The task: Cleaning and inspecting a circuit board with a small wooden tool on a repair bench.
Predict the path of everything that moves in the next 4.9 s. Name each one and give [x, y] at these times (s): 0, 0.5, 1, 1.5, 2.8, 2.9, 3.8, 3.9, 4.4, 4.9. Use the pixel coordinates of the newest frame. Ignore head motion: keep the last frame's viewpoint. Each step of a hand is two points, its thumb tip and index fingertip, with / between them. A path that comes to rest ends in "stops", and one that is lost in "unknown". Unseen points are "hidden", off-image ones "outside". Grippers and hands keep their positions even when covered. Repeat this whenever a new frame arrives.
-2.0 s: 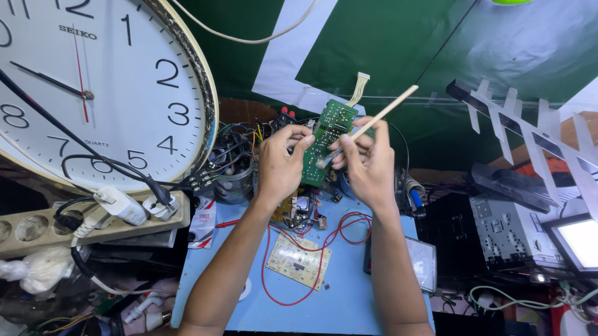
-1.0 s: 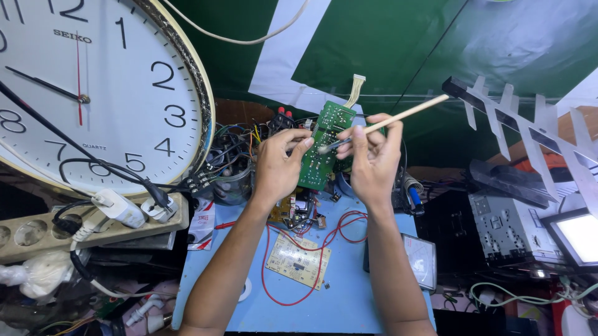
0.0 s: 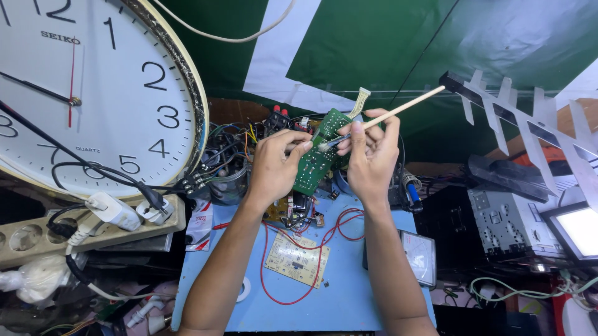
small wooden-handled brush: [381, 118] [358, 120] [388, 118] [362, 118] [400, 116] [391, 114] [402, 119] [391, 120] [382, 120] [402, 120]
right hand: [358, 122]/[367, 112] [336, 131]/[344, 118] [363, 121]/[374, 113] [339, 127]/[350, 120] [377, 118]/[381, 110] [369, 119]/[367, 111] [379, 121]/[379, 117] [369, 125]/[369, 119] [354, 132]/[358, 120] [370, 123]/[377, 117]

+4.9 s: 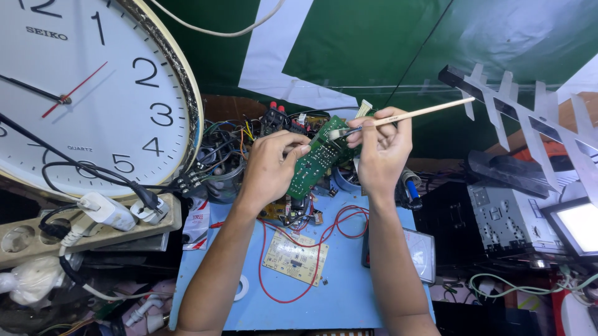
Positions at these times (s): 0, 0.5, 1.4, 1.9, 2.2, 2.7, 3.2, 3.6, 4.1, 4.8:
green circuit board with ribbon cable: [318, 158] [316, 156] [313, 153] [315, 142] [318, 143] [317, 142] [322, 143] [321, 145] [319, 140] [319, 138]
small wooden-handled brush: [402, 117] [393, 112] [404, 136] [374, 126] [374, 126] [370, 127] [381, 128] [383, 130] [383, 133] [377, 145]
left hand: [303, 144]/[311, 143] [302, 144]/[310, 143] [300, 141]/[306, 139] [299, 132]/[301, 127] [302, 134]/[306, 126] [335, 159]/[312, 119] [326, 151]/[319, 127] [319, 140]/[322, 128] [305, 137]/[319, 140] [307, 133]/[320, 130]
right hand: [369, 120]/[376, 113] [360, 118]/[367, 112] [364, 129]/[377, 127] [344, 132]/[333, 132] [344, 127]/[331, 118] [339, 135]/[331, 127] [343, 133]/[333, 134] [349, 131]/[335, 132] [334, 142]/[336, 137] [326, 138]/[328, 135]

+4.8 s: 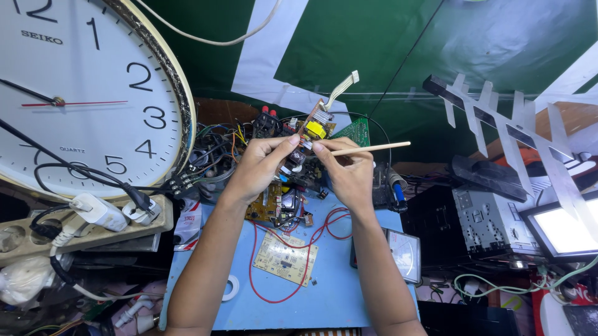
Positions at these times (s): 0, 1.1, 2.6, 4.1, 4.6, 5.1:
green circuit board with ribbon cable: [306, 143] [304, 142] [306, 143] [318, 150] stops
small wooden-handled brush: [360, 150] [397, 160] [365, 166] [375, 144] [379, 144] [384, 151]
left hand: [294, 138]/[307, 136] [305, 150]/[292, 119] [302, 141]/[299, 122] [318, 150]/[315, 127] [320, 151]/[317, 127] [320, 153]/[316, 121]
right hand: [313, 143]/[314, 141] [366, 138]/[371, 132] [334, 144]/[332, 144] [326, 140]/[324, 139] [322, 142]/[321, 136] [323, 140]/[322, 132]

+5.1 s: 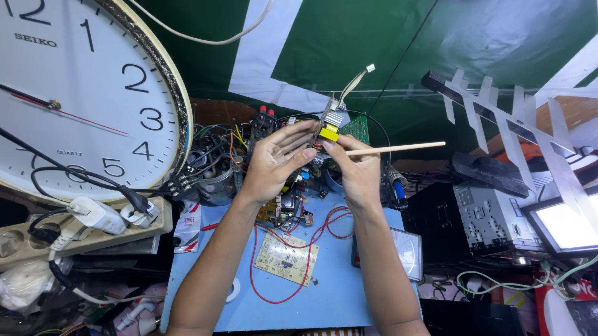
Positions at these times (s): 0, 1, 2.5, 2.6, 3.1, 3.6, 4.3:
green circuit board with ribbon cable: [320, 147] [305, 135] [303, 134] [304, 132] [301, 132] [301, 134] [302, 136]
small wooden-handled brush: [383, 149] [371, 173] [387, 174] [380, 170] [373, 167] [361, 163] [349, 167]
left hand: [318, 152]/[314, 119] [312, 144]/[294, 116] [312, 147]/[290, 118] [314, 150]/[293, 119] [306, 149]/[296, 121] stops
right hand: [321, 139]/[320, 131] [336, 140]/[339, 120] [361, 138]/[369, 138] [351, 138]/[360, 135] [345, 134]/[348, 132] [330, 138]/[334, 132] [318, 147]/[315, 142]

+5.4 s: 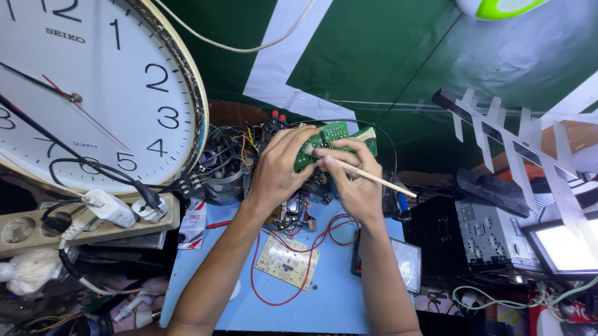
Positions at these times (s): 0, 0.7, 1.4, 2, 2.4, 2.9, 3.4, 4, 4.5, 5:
small wooden-handled brush: [360, 172] [394, 177] [392, 174] [387, 176] [390, 182] [381, 180] [382, 178] [395, 169] [390, 170] [386, 171]
left hand: [316, 161]/[318, 129] [313, 156]/[313, 134] [314, 156]/[313, 133] [311, 159]/[315, 133] [303, 158]/[310, 130] stops
right hand: [324, 157]/[331, 144] [376, 142]/[375, 139] [362, 147]/[374, 133] [358, 149]/[364, 144] [361, 154]/[364, 149] [350, 155]/[353, 150] [348, 164]/[350, 156] [355, 150]/[361, 147] [352, 156]/[355, 148] [346, 154]/[350, 149]

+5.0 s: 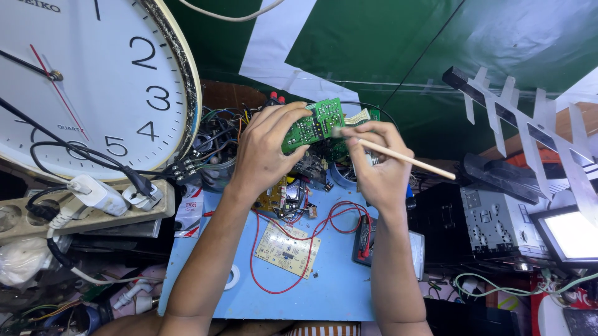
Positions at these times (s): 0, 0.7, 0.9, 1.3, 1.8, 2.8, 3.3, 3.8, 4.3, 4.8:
green circuit board with ribbon cable: [307, 128] [314, 133] [312, 133] [316, 136] [312, 122] [315, 129] [316, 133] [313, 127] [318, 128] [319, 130]
small wooden-handled brush: [393, 154] [362, 167] [363, 166] [372, 163] [378, 138] [429, 150] [379, 148] [385, 140] [387, 138] [358, 141]
left hand: [304, 143]/[310, 113] [310, 150]/[320, 121] [309, 150]/[317, 120] [314, 152]/[320, 118] [301, 120]/[308, 103] [322, 162]/[310, 113] [322, 157]/[318, 112] [319, 156]/[312, 109] [323, 156]/[315, 111] [324, 158]/[318, 107]
right hand: [350, 136]/[355, 131] [314, 153]/[313, 145] [327, 147]/[325, 141] [332, 142]/[334, 140] [367, 131]/[355, 126] [431, 137]/[405, 125] [373, 139]/[364, 131] [388, 130]/[373, 134] [393, 127]/[377, 134] [343, 133]/[336, 132]

